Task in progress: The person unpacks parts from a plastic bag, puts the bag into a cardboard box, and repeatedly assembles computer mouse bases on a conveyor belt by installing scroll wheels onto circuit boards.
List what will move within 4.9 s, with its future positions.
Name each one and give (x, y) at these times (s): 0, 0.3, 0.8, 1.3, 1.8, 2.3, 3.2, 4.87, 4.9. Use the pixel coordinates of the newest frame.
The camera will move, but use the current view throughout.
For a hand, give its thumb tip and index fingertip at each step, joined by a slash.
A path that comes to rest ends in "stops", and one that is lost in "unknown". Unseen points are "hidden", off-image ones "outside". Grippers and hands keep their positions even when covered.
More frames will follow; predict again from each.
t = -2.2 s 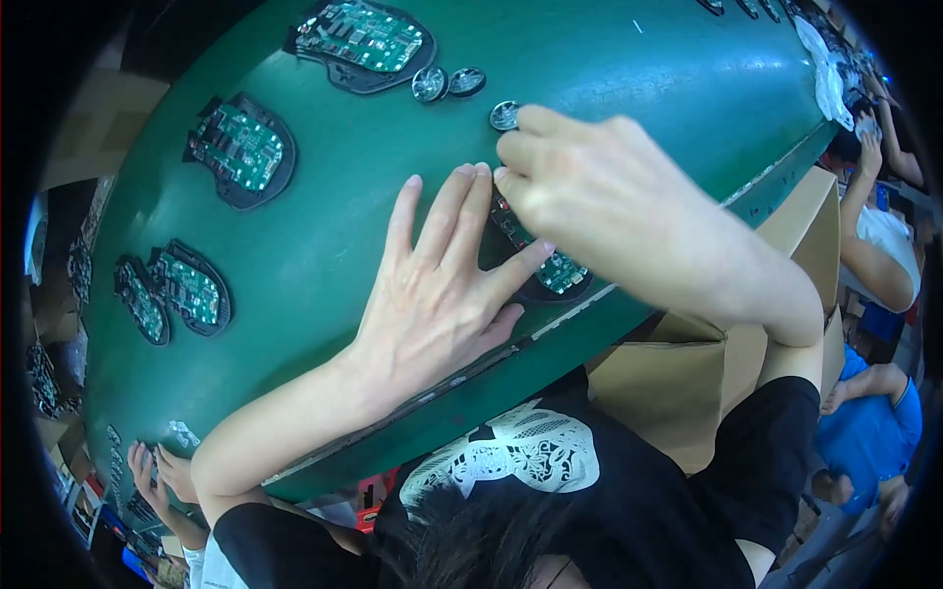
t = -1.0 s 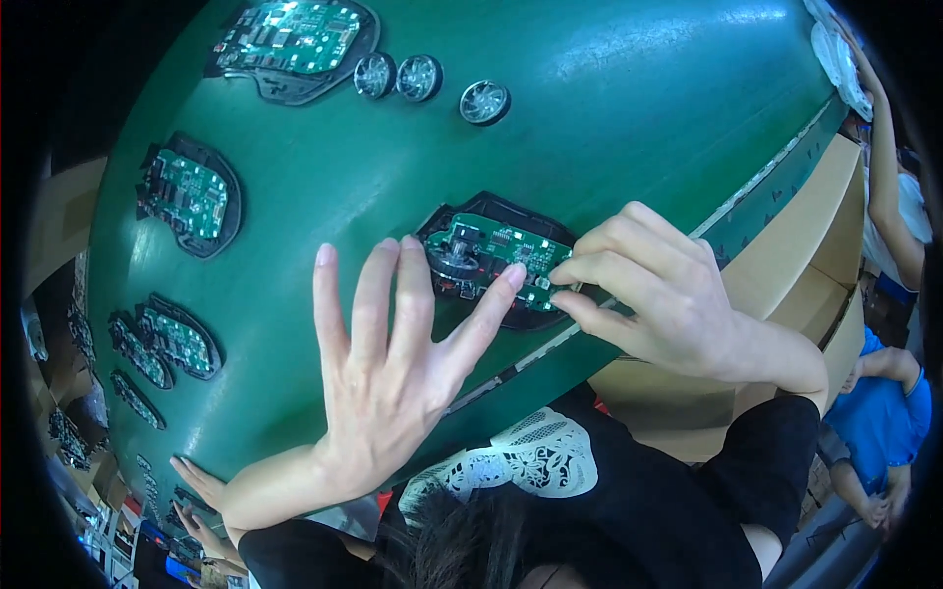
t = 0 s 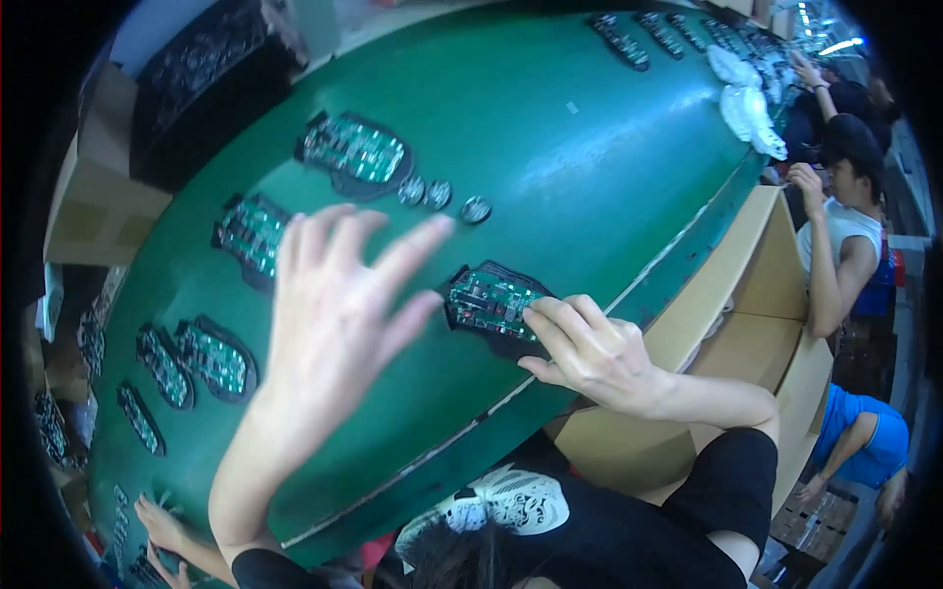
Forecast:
black mouse base with circuit board: (498, 306) (599, 125) (591, 37) stops
black mouse base with circuit board: (357, 153) (357, 153) (352, 142) (477, 351) (478, 340) (482, 335) (469, 336) (591, 102) (576, 90)
black mouse base with circuit board: (253, 239) (253, 239) (253, 239) (253, 239) (253, 239) (253, 239) (253, 239) (303, 207) (306, 209)
black and silver scroll wheel: (474, 211) (474, 211) (474, 211) (510, 214) (448, 310) (457, 305) (452, 342) hidden hidden
left hand: (398, 304)/(427, 223) (353, 211)/(358, 128) (357, 180)/(350, 106) (465, 407)/(500, 325) (445, 403)/(468, 349) (446, 403)/(479, 344) (422, 401)/(478, 347) (319, 270)/(286, 174) (324, 268)/(291, 174)
right hand: (533, 354)/(532, 309) (601, 169)/(614, 141) (548, 184)/(543, 126) (508, 232)/(508, 206) (483, 322)/(433, 295) (490, 315)/(448, 284) (535, 343)/(529, 332) (605, 159)/(609, 123) (595, 140)/(596, 103)

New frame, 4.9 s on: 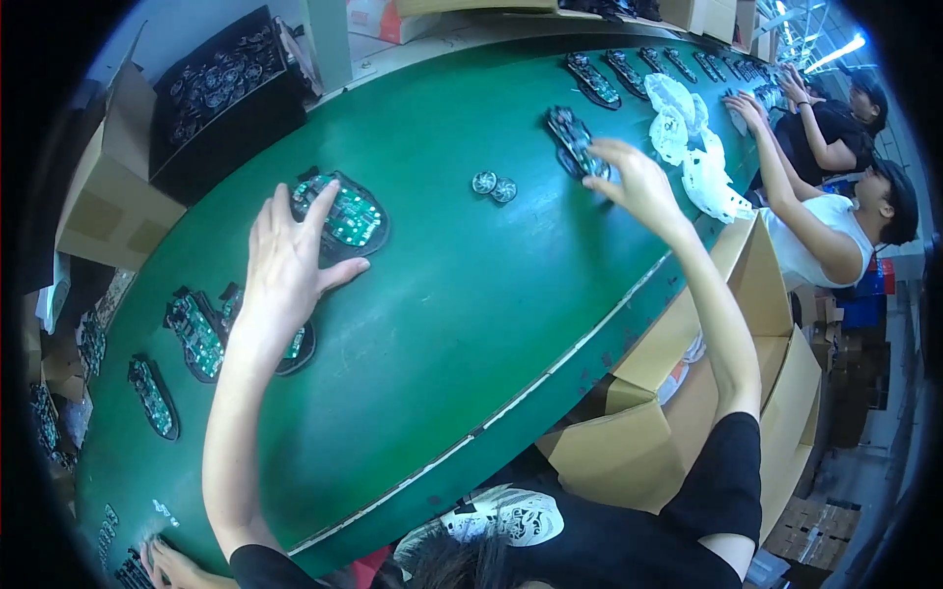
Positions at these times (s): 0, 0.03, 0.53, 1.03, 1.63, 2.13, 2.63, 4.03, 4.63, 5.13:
black mouse base with circuit board: (575, 144) (563, 135) (492, 115) stops
black mouse base with circuit board: (342, 215) (345, 217) (447, 348) (467, 351) (478, 348) (479, 351) (462, 367) (420, 146) (471, 117) (471, 117)
black mouse base with circuit board: (273, 331) (273, 331) (273, 331) (273, 331) (273, 331) (273, 331) (273, 331) (273, 331) (361, 336) (425, 378)
black and silver scroll wheel: (504, 190) (504, 190) (508, 189) (459, 291) (452, 321) (440, 342) (427, 363) hidden hidden hidden
black and silver scroll wheel: (483, 183) (483, 183) (483, 183) (483, 183) (483, 183) (483, 183) (483, 183) (516, 179) (443, 308) hidden
left hand: (348, 270)/(329, 186) (352, 269)/(334, 187) (432, 409)/(441, 318) (434, 428)/(455, 361) (434, 419)/(454, 358) (438, 412)/(457, 354) (403, 416)/(451, 371) (368, 145)/(412, 115) (366, 399)/(370, 333) (409, 436)/(422, 383)
right hand: (587, 193)/(591, 162) (579, 177)/(580, 145) (495, 196)/(494, 159) (453, 302)/(433, 270) (463, 339)/(430, 307) (478, 342)/(440, 309) (510, 346)/(492, 331) (520, 200)/(514, 170) (452, 332)/(420, 291) (415, 365)/(372, 332)

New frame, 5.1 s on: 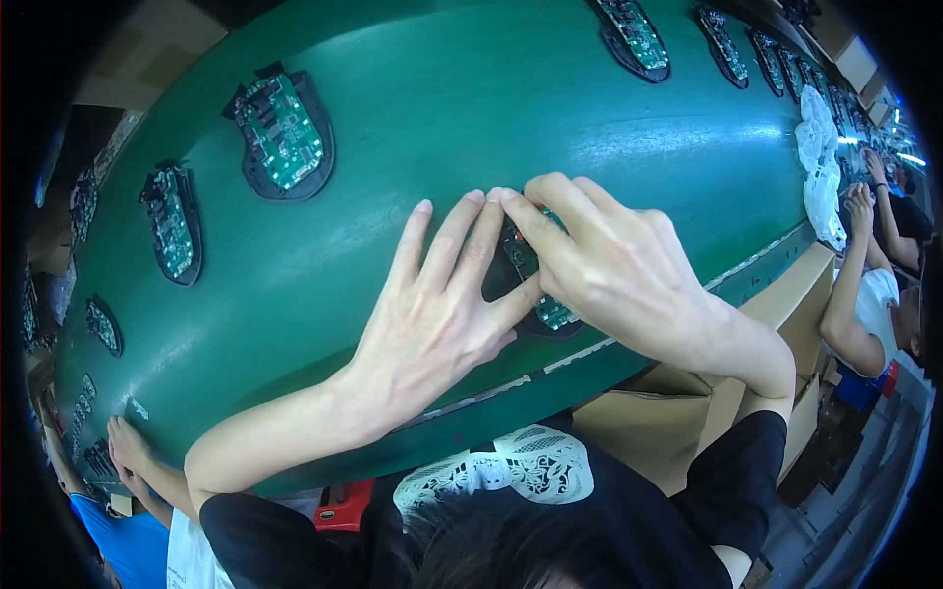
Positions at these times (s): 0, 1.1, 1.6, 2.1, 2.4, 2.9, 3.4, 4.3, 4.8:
black mouse base with circuit board: (542, 272) (563, 263) (546, 282) (546, 253) (576, 16) (588, 3) stops
black and silver scroll wheel: hidden (555, 225) (507, 280) hidden hidden hidden hidden hidden hidden
left hand: (488, 335)/(536, 277) (504, 324)/(564, 269) (467, 339)/(545, 299) (397, 313)/(481, 213) (308, 172)/(313, 64) outside outside (413, 328)/(406, 259) (329, 275)/(313, 223)
right hand: (550, 255)/(515, 196) (597, 263)/(572, 212) (586, 326)/(595, 313) (567, 315)/(569, 274) (598, 70)/(603, 41) (648, 196)/(654, 156) (651, 203)/(658, 183) (488, 298)/(459, 256) (421, 291)/(390, 249)

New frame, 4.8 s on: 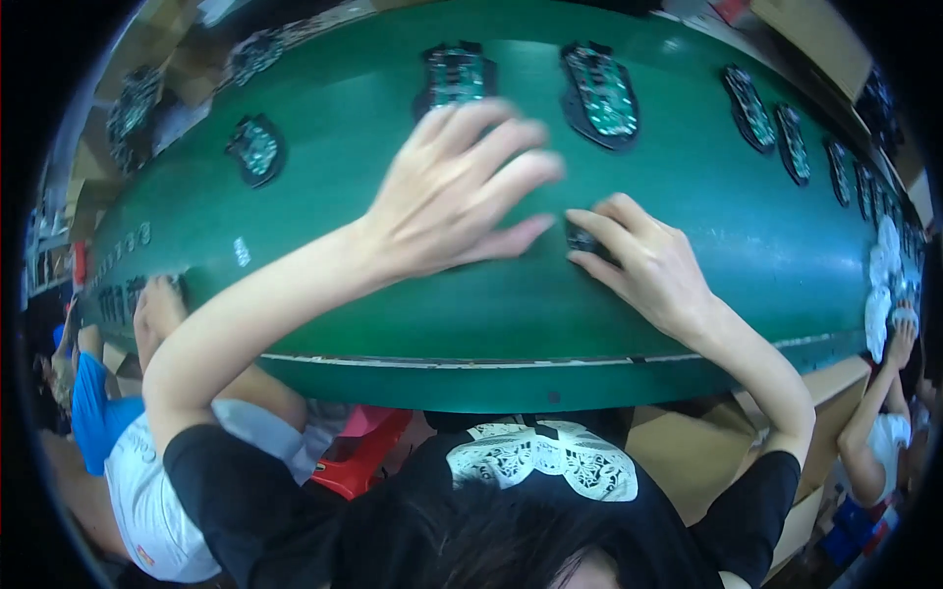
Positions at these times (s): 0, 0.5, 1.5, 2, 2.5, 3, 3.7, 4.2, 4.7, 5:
black mouse base with circuit board: (600, 96) (656, 170) (668, 257) (674, 257) (678, 267) (655, 268) (662, 264) (713, 82) (710, 66) (710, 66)
black mouse base with circuit board: (454, 80) (454, 80) (454, 80) (454, 80) (454, 80) (454, 80) (454, 80) (454, 80) (475, 81) (518, 120)
black and silver scroll wheel: (581, 236) (736, 234) (681, 239) (673, 236) (673, 250) (612, 269) hidden hidden hidden hidden
black and silver scroll wheel: hidden (453, 200) (453, 200) (453, 200) (453, 200) (453, 200) (453, 200) (453, 200) (529, 192) (580, 190)
left hand: (526, 212)/(552, 164) (646, 229)/(656, 178) (606, 314)/(660, 277) (608, 312)/(664, 278) (607, 312)/(665, 284) (560, 300)/(636, 293) (574, 303)/(654, 280) (396, 102)/(435, 41) (452, 109)/(492, 37) (505, 143)/(541, 78)
right hand: (582, 261)/(577, 218) (729, 251)/(728, 217) (681, 257)/(685, 215) (687, 264)/(677, 208) (693, 288)/(689, 238) (656, 333)/(668, 321) (629, 356)/(655, 317) (710, 140)/(726, 109) (491, 218)/(462, 195) (585, 210)/(573, 175)

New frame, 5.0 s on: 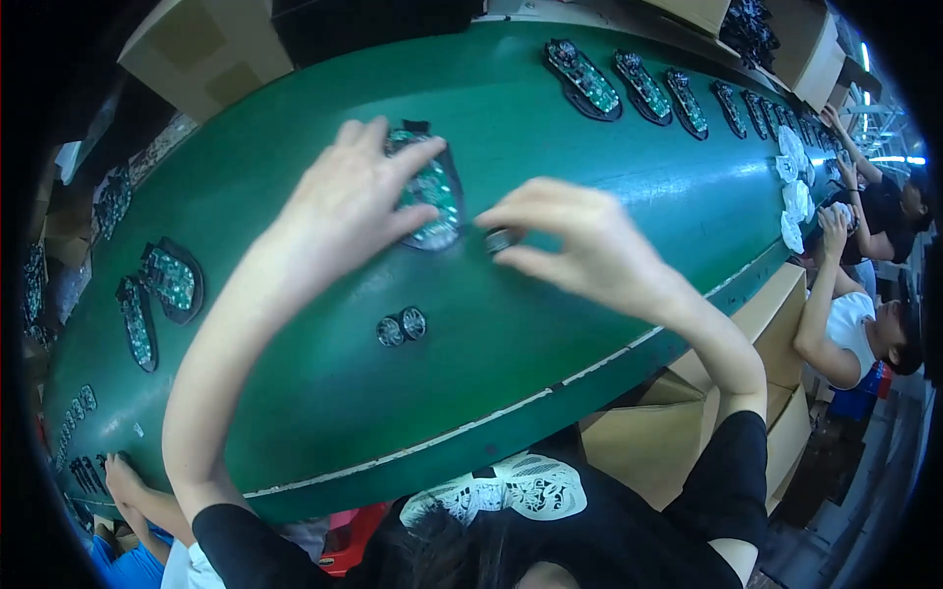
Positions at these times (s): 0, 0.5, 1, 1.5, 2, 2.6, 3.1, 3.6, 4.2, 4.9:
black mouse base with circuit board: (423, 187) (537, 300) (548, 297) (554, 295) (562, 294) (567, 293) (561, 291) (566, 290) (580, 300) (614, 93)
black and silver scroll wheel: (500, 240) (572, 262) (548, 260) (552, 261) hidden hidden (528, 295) (528, 295) hidden hidden
left hand: (417, 213)/(435, 141) (490, 371)/(545, 305) (490, 354)/(543, 302) (500, 350)/(551, 298) (509, 349)/(554, 300) (517, 339)/(560, 295) (493, 342)/(554, 310) (489, 337)/(563, 308) (520, 322)/(571, 293) (285, 203)/(289, 109)
right hand: (509, 257)/(492, 230) (587, 262)/(576, 247) (558, 269)/(555, 246) (557, 273)/(557, 244) (576, 278)/(562, 242) (598, 295)/(575, 249) (586, 340)/(591, 327) (586, 338)/(590, 327) (609, 342)/(598, 319) (565, 318)/(522, 284)

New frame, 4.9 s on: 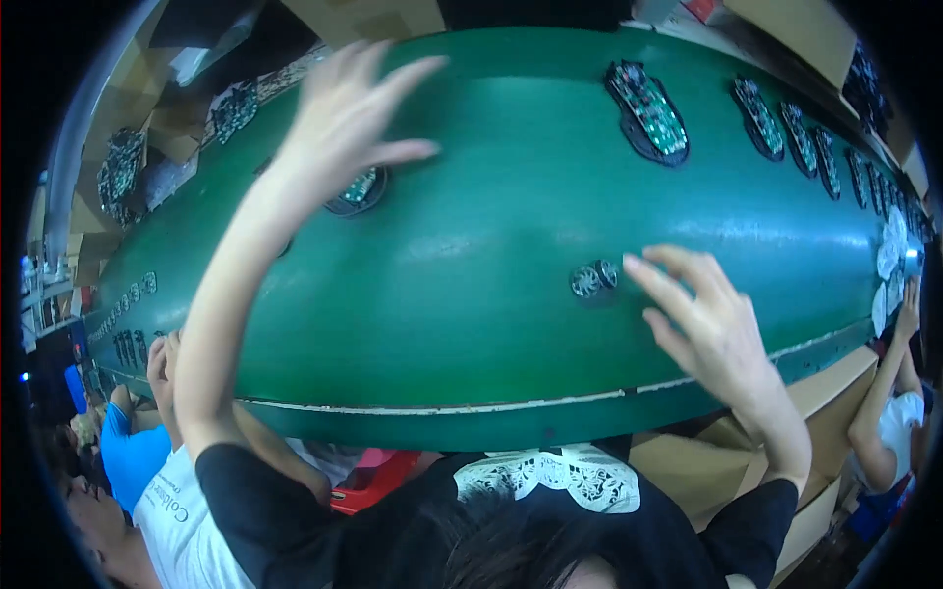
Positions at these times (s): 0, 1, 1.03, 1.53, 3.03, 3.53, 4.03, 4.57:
black mouse base with circuit board: (355, 187) (548, 285) (549, 285) (552, 283) (567, 300) (574, 294) (583, 305) (582, 328)
black and silver scroll wheel: (585, 281) (544, 254) (539, 255) (539, 247) (542, 286) (542, 286) hidden hidden
left hand: (419, 145)/(440, 64) (498, 341)/(549, 289) (497, 341)/(546, 291) (499, 343)/(548, 282) (491, 336)/(568, 300) (503, 327)/(573, 294) (516, 311)/(574, 309) (570, 320)/(587, 231)
right hand: (654, 315)/(624, 265) (558, 271)/(548, 227) (551, 272)/(541, 229) (559, 268)/(528, 225) (618, 342)/(620, 323) (644, 320)/(642, 298) (614, 316)/(631, 279) (595, 350)/(603, 293)

